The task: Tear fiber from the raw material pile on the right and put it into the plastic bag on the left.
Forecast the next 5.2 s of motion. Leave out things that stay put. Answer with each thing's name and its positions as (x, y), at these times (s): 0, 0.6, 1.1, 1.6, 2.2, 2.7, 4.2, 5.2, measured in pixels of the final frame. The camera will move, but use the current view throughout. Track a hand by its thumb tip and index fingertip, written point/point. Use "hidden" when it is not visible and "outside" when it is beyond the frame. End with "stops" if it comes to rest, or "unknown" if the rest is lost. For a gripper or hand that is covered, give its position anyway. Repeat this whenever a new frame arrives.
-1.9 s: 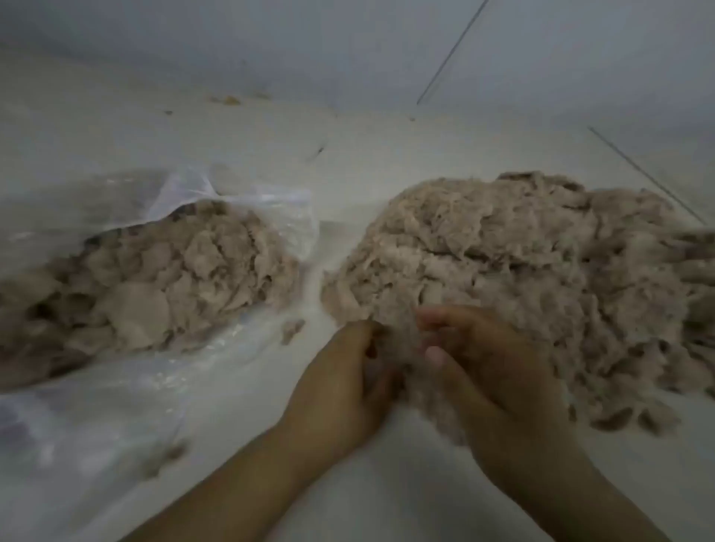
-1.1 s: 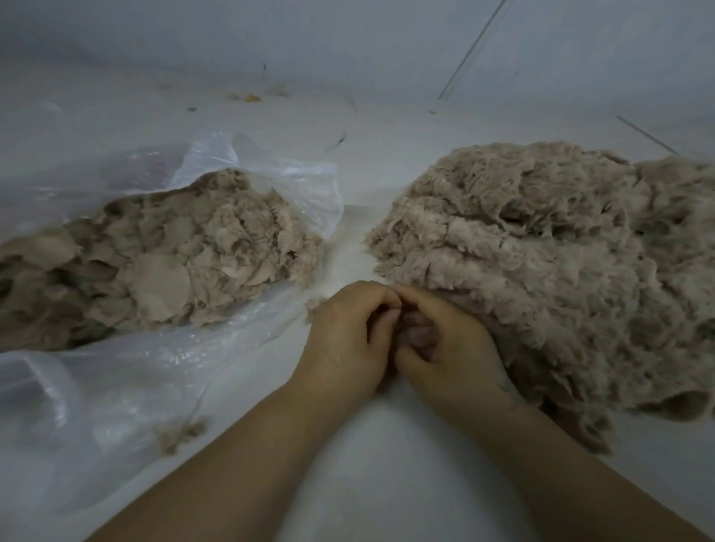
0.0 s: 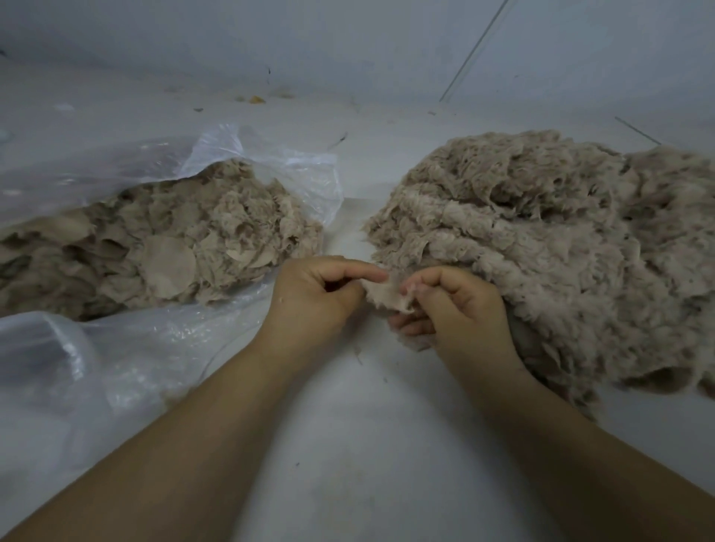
large heap of furry beige fabric: (555, 255) (555, 255) (555, 255) (555, 255) (555, 255) (555, 255) (556, 245) (542, 243)
small furry beige fabric piece: (387, 294) (370, 305) (354, 292) (353, 302) (379, 304) (309, 268) hidden hidden
loose beige fiber tuft: hidden hidden (414, 298) (398, 444) stops
left hand: (353, 289)/(383, 271) (356, 294)/(364, 286) (339, 286)/(344, 277) (337, 289)/(358, 275) (367, 289)/(382, 273) (295, 245)/(309, 242) (393, 302)/(395, 308) (400, 291)/(415, 275)
right hand: (415, 284)/(402, 293) (391, 299)/(398, 291) (416, 285)/(400, 290) (422, 315)/(405, 322) (420, 274)/(399, 297) (410, 329)/(401, 326) (460, 238)/(399, 258) (417, 276)/(412, 280)

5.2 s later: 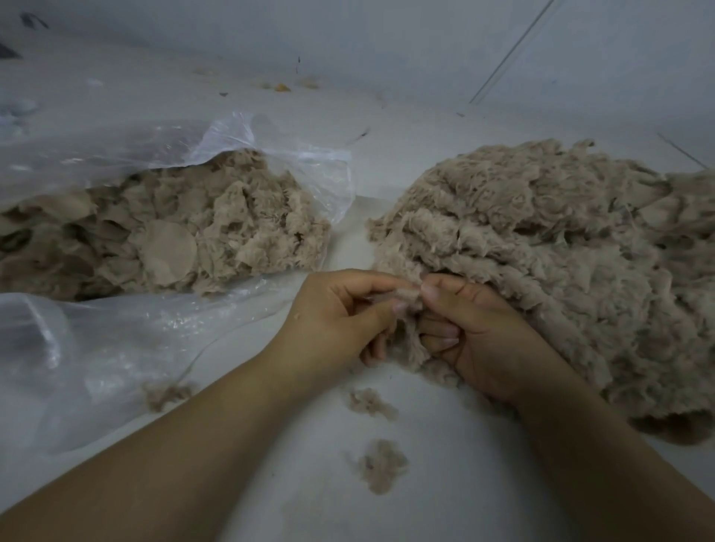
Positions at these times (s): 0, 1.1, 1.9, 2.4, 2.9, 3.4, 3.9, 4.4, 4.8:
small furry beige fabric piece: (404, 304) (430, 315) (424, 301) (417, 293) (419, 310) (419, 322) (402, 311) (422, 300) (414, 300)
left hand: (401, 302)/(418, 289) (403, 307)/(419, 274) (410, 293)/(417, 292) (372, 271)/(384, 272) (415, 310)/(410, 305) (390, 280)/(399, 301) (402, 279)/(393, 298) (416, 295)/(415, 282) (395, 270)/(400, 298)
right hand: (421, 289)/(414, 293) (440, 304)/(430, 307) (432, 303)/(418, 298) (432, 306)/(412, 288) (426, 295)/(401, 290) (428, 286)/(414, 307) (430, 301)/(420, 311) (422, 300)/(422, 303) (424, 302)/(419, 307)

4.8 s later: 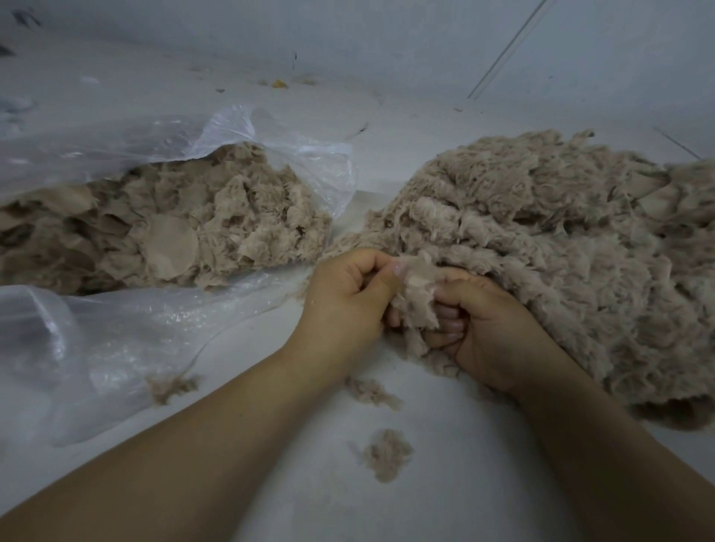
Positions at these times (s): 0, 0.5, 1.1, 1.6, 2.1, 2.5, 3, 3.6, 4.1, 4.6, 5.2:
small furry beige fabric piece: hidden hidden hidden hidden (421, 297) (396, 277) (402, 267) (409, 294) (406, 297) (411, 283) (409, 291)
left hand: (397, 261)/(404, 288) (401, 286)/(403, 284) (306, 258)/(289, 231) (340, 272)/(324, 283) (418, 296)/(416, 309) (387, 275)/(389, 280) (393, 270)/(391, 302) (436, 320)/(418, 326) (416, 291)/(378, 324) (404, 277)/(387, 300) (423, 306)/(368, 333)
right hand: (427, 292)/(422, 298) (421, 290)/(430, 299) (424, 290)/(415, 301) (423, 288)/(412, 300) (427, 265)/(443, 296) (439, 272)/(442, 298) (438, 277)/(441, 301) (417, 279)/(402, 296) (422, 280)/(395, 283) (413, 278)/(401, 278) (432, 273)/(432, 286)

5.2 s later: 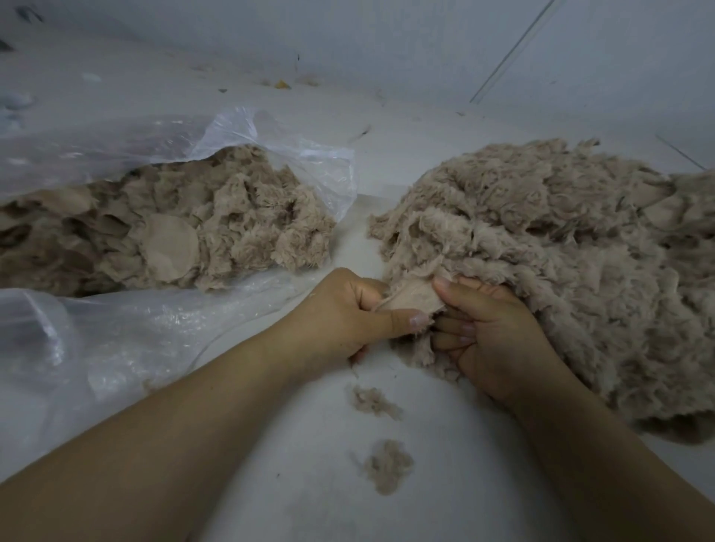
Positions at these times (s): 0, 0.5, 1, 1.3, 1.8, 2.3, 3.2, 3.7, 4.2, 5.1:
clear plastic bag of beige fabric pieces: (177, 229) (177, 229) (177, 229) (177, 229) (177, 229) (177, 229) (201, 247) (194, 247) (184, 241) (196, 239)
small furry beige fabric piece: (412, 298) (424, 297) (406, 299) (397, 294) (350, 244) hidden hidden hidden hidden hidden
left hand: (427, 315)/(370, 340) (415, 305)/(389, 329) (399, 279)/(405, 303) (386, 260)/(383, 305) (329, 231)/(332, 256) (264, 255)/(267, 260) (316, 253)/(305, 277) (308, 261)/(310, 259) (286, 249)/(277, 239) (349, 289)/(345, 284)
right hand: (435, 281)/(436, 294) (425, 286)/(414, 295) (413, 297)/(413, 319) (417, 294)/(417, 315) (424, 293)/(421, 316) (424, 293)/(418, 312) (414, 290)/(413, 307) (418, 290)/(414, 307) (415, 291)/(415, 308) (425, 294)/(416, 310)

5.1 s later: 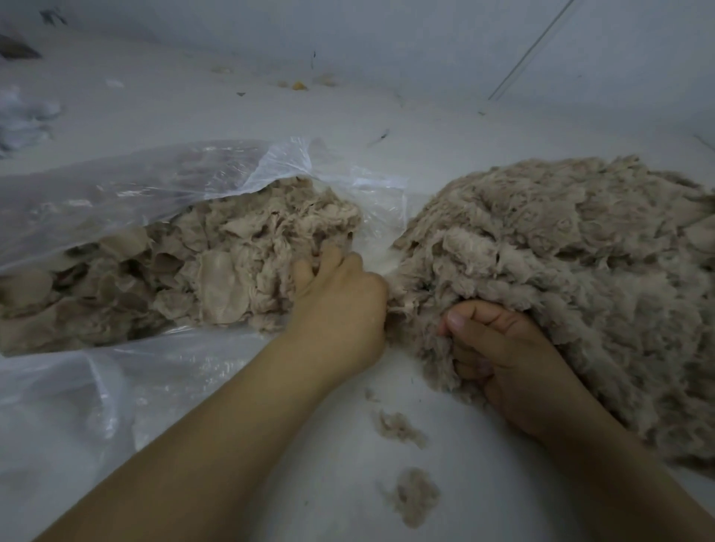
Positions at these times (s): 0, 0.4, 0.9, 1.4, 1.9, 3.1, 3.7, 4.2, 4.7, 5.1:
small furry beige fabric piece: hidden (438, 310) (446, 335) (460, 347) (438, 320) (464, 334) (437, 323) (448, 334) (458, 340) (437, 361)
left hand: (371, 309)/(368, 304) (429, 312)/(419, 329) (440, 345)/(428, 361) (454, 361)/(430, 373) (431, 312)/(412, 327) (460, 345)/(432, 369) (421, 329)/(390, 355) (453, 342)/(429, 360) (429, 452)/(417, 440) (471, 370)/(452, 362)
right hand: (451, 320)/(443, 336) (455, 306)/(448, 330) (444, 312)/(442, 334) (448, 311)/(458, 345) (448, 316)/(430, 313) (466, 304)/(429, 302) (483, 286)/(456, 303) (457, 308)/(444, 329) (460, 310)/(459, 332) (434, 345)/(446, 364)

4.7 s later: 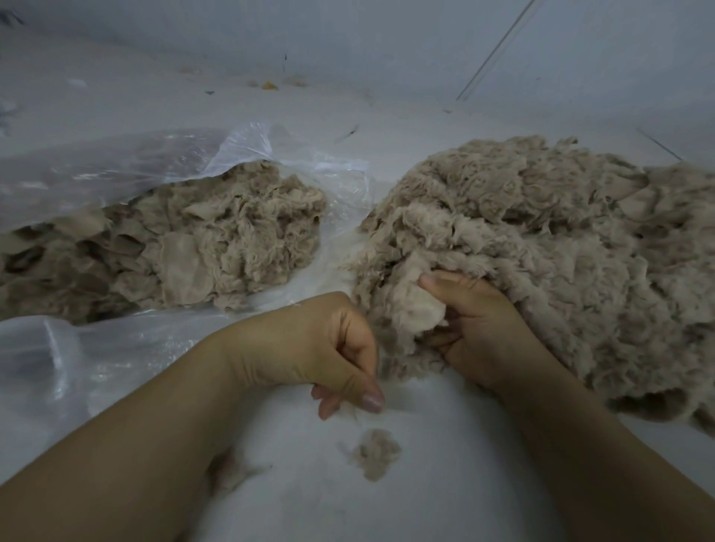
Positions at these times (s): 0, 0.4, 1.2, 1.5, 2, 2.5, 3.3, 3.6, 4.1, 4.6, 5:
small furry beige fabric piece: (413, 305) (393, 324) (392, 313) (390, 287) (350, 254) hidden hidden hidden hidden hidden hidden
small furry beige fabric piece: hidden hidden hidden hidden hidden hidden (388, 289) (398, 283) (396, 281) (390, 291) (409, 299)
left hand: (384, 404)/(375, 398) (424, 329)/(407, 325) (361, 262)/(364, 293) (403, 302)/(387, 324) (331, 241)/(338, 250) (254, 275)/(261, 285) (370, 282)/(384, 291) (380, 287)/(398, 285) (379, 276)/(388, 284) (371, 293)/(389, 284) (395, 303)/(414, 295)
right hand: (416, 277)/(414, 297) (390, 309)/(402, 327) (407, 294)/(404, 313) (412, 281)/(404, 302) (412, 274)/(398, 299) (406, 281)/(395, 301) (404, 284)/(381, 264) (412, 279)/(413, 289) (408, 274)/(430, 296) (410, 279)/(387, 273) (413, 275)/(422, 297)

